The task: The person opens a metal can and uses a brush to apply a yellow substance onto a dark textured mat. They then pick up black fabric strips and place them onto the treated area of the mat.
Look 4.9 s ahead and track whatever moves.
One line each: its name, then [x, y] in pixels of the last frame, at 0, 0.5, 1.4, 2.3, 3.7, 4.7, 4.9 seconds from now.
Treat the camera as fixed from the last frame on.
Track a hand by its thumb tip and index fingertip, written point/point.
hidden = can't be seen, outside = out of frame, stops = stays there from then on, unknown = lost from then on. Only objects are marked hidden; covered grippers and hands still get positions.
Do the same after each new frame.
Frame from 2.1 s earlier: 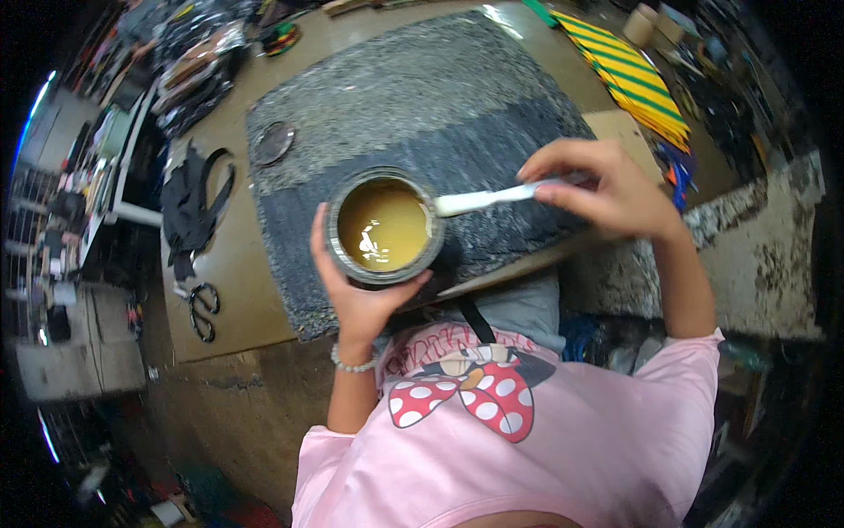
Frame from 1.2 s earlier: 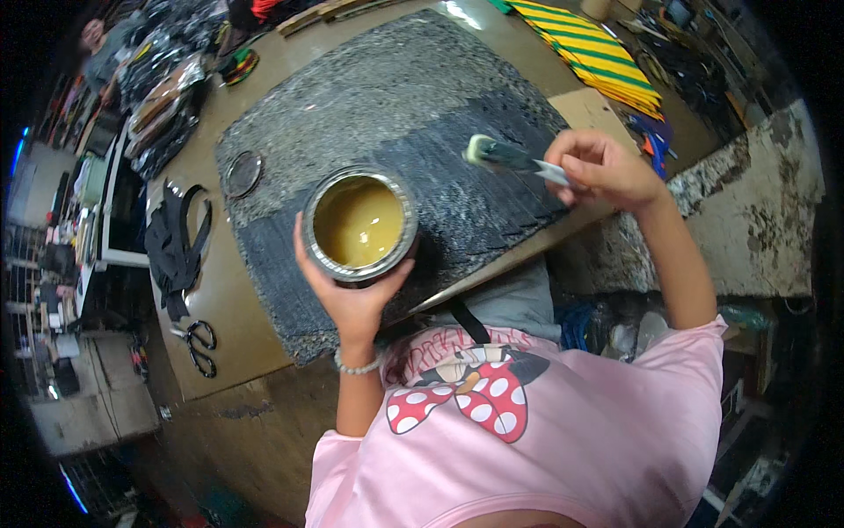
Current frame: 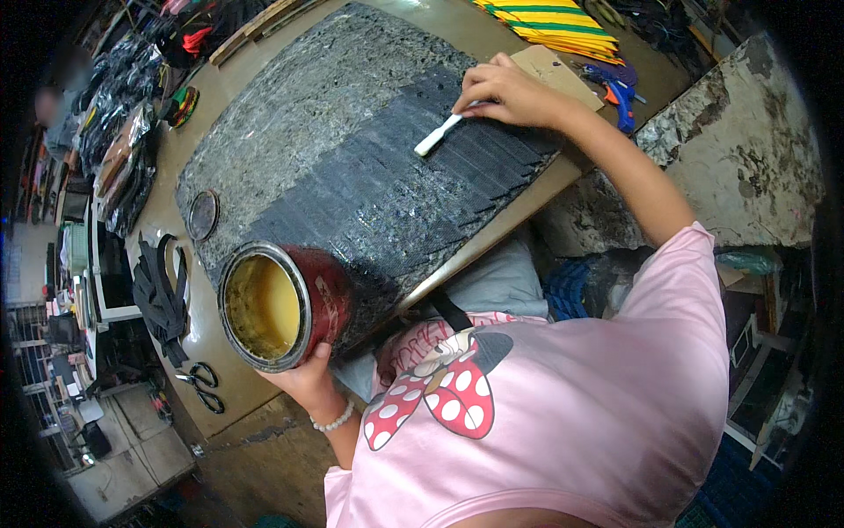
red metal glue can: [281, 305] [307, 269] [353, 229] [310, 276] [294, 308] [319, 284] [312, 287]
white toothbrush: [443, 131] [463, 115] [424, 185] [531, 176] [500, 191] [552, 87] [554, 94]
left hand: [321, 336]/[247, 308] [361, 302]/[255, 266] [405, 264]/[291, 221] [356, 315]/[262, 274] [330, 347]/[261, 310] [376, 318]/[268, 274] [370, 313]/[261, 281]
right hand: [475, 121]/[466, 118] [514, 141]/[494, 135] [484, 172]/[470, 193] [550, 164]/[542, 160] [520, 180]/[511, 175] [555, 117]/[541, 89] [550, 118]/[532, 104]

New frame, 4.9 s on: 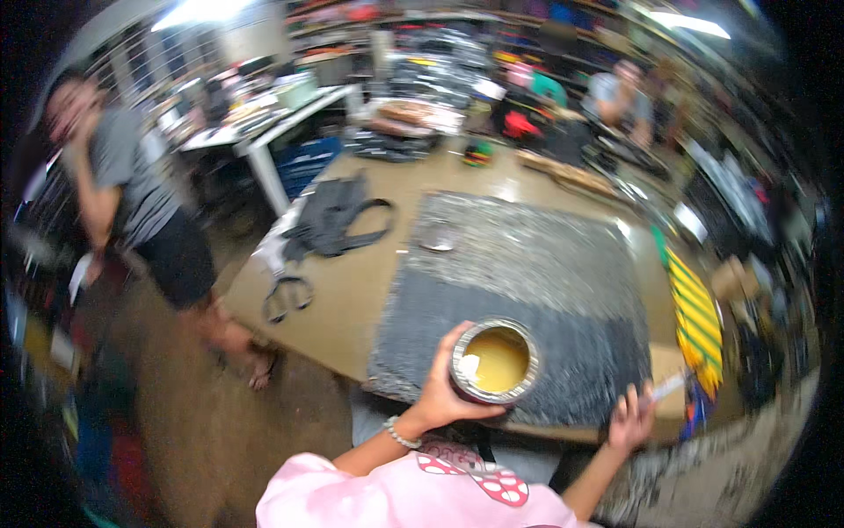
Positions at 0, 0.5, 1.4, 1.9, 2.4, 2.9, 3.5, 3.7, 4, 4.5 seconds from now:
red metal glue can: [493, 363] [488, 366] [510, 372] [522, 340] [532, 385] [524, 380] [497, 356] [485, 356] stops
white toothbrush: [667, 387] [636, 362] [619, 373] [634, 343] [561, 404] [578, 367] [652, 403] [633, 391] [622, 371] [662, 391]
left hand: [501, 409]/[469, 325] [501, 413]/[465, 330] [518, 422]/[482, 330] [528, 394]/[498, 301] [538, 430]/[499, 348] [535, 425]/[490, 346] [512, 397]/[465, 321] [497, 400]/[458, 328] [488, 397]/[460, 339] [485, 390]/[457, 334]
right hand: [654, 399]/[651, 384] [625, 376]/[611, 387] [612, 391]/[601, 392] [622, 366]/[614, 347] [600, 434]/[598, 424] [593, 400]/[587, 394] [662, 412]/[660, 408] [645, 395]/[645, 391] [640, 377]/[638, 373] [666, 405]/[665, 403]

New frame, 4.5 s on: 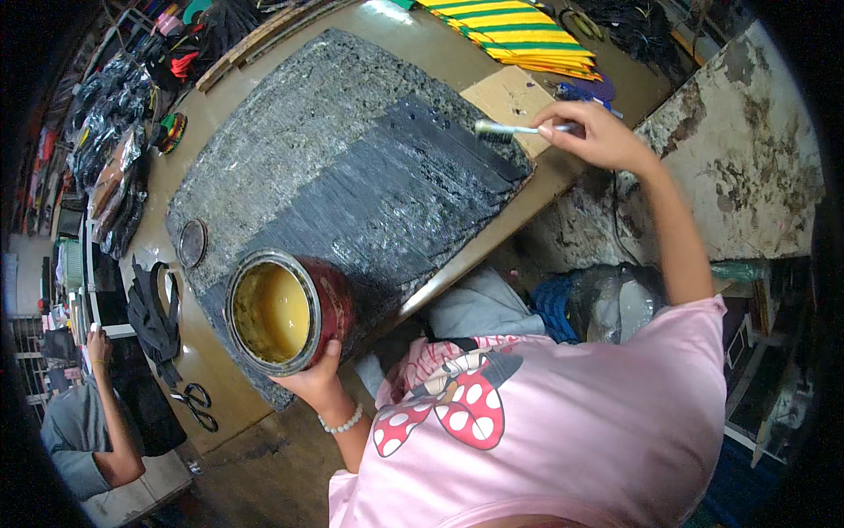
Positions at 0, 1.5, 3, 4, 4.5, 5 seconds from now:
red metal glue can: [286, 312] [301, 316] [305, 319] [342, 291] [345, 262] [334, 266]
white toothbrush: [520, 129] [506, 171] [461, 142] [328, 277] [372, 231] [520, 139]
left hand: [325, 332]/[255, 320] [335, 342]/[274, 322] [342, 347]/[275, 322] [404, 320]/[267, 295] [405, 295]/[279, 262] [385, 299]/[287, 262]
right hand: [541, 142]/[540, 137] [505, 204]/[508, 197] [496, 139]/[482, 133] [402, 274]/[368, 262] [416, 235]/[409, 246] [546, 141]/[542, 136]

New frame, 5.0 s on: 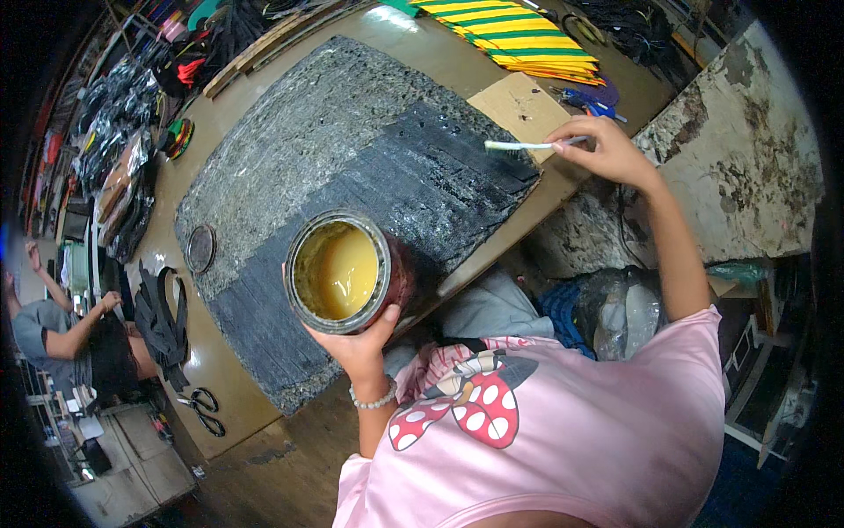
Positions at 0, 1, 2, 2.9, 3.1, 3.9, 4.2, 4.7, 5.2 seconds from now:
red metal glue can: [346, 272] [349, 287] [351, 299] [313, 313] [265, 276] [246, 180] [246, 180] [246, 180] [255, 182]
round metal can lid: [200, 248] [200, 248] [200, 248] [200, 248] [200, 248] [204, 243] [205, 241] [224, 162] [235, 161]
white toothbrush: [527, 145] [555, 165] [564, 172] [418, 77] [464, 130] [563, 180] [600, 117] [581, 116] [584, 122]
left hand: [397, 303]/[298, 267] [394, 323]/[313, 282] [397, 339]/[310, 292] [356, 343]/[271, 313] [280, 298]/[234, 282] [242, 226]/[188, 218] [221, 241]/[184, 236] [229, 179]/[224, 144] [267, 155]/[246, 138]
right hand: [553, 147]/[548, 142] [582, 165]/[576, 161] [596, 174]/[588, 166] [452, 80]/[440, 75] [494, 117]/[484, 115] [583, 184]/[574, 174] [605, 137]/[592, 132] [590, 139]/[575, 133] [593, 143]/[584, 135]

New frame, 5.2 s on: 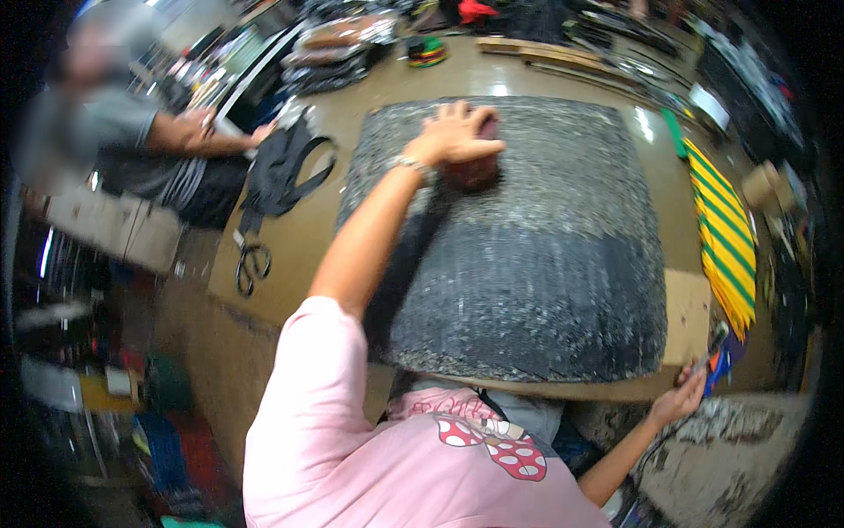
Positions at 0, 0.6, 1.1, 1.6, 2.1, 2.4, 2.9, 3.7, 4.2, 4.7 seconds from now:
red metal glue can: [471, 158] [303, 190] [282, 233] stops
round metal can lid: [477, 131] [294, 166] [267, 224] stops
white toothbrush: [708, 354] [715, 344] [713, 334] [713, 333] [710, 319] [713, 322] [712, 325] [695, 335] [694, 337] [701, 333]
dark textured mat: [514, 235] [514, 235] [514, 235] [514, 235] [514, 235] [514, 235] [514, 235] [514, 235] [511, 249] [510, 255]
left hand: [503, 153]/[494, 118] [323, 179]/[305, 142] [299, 202]/[298, 203] [320, 275]/[332, 276] [323, 300]/[331, 325] [355, 516]/outside outside [315, 318]/[323, 320] [308, 327]/[312, 336] [300, 331]/[306, 345]
right hand: [699, 374]/[699, 362] [708, 367]/[709, 354] [705, 356]/[710, 344] [703, 356]/[706, 344] [700, 349]/[705, 340] [701, 351]/[705, 341] [698, 353]/[698, 346] [685, 352]/[682, 356] [678, 359]/[665, 363] [687, 353]/[683, 356]

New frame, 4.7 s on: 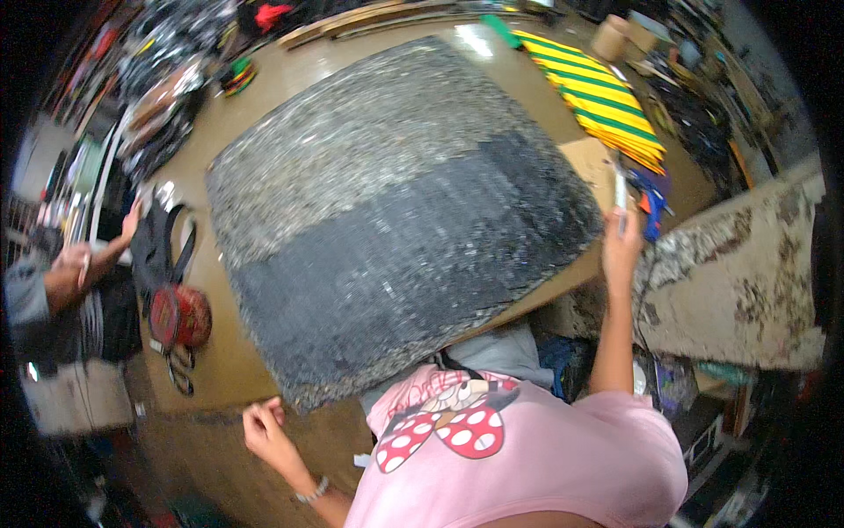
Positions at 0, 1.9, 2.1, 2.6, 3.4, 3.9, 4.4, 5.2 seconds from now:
white toothbrush: [620, 187] [389, 271] [505, 172] [641, 168] [636, 163] [648, 183] [643, 190] [695, 184]
dark textured mat: [398, 218] [316, 254] [316, 254] [370, 210] [396, 203] [396, 214] stops
black fabric strip: hidden hidden hidden hidden hidden hidden [140, 252] [166, 209]
left hand: [256, 401]/[270, 410] [342, 344]/[306, 319] [272, 369]/[278, 360] [266, 334]/[248, 312] [274, 343]/[258, 322] [130, 251]/[132, 264] [149, 249]/[141, 263] [155, 196]/[157, 195]
right hand: [616, 211]/[614, 216] [361, 323]/[362, 323] [496, 221]/[493, 228] [628, 176]/[631, 180] [631, 182]/[637, 178] [638, 199]/[639, 200] [635, 205]/[637, 206] [662, 185]/[637, 179]

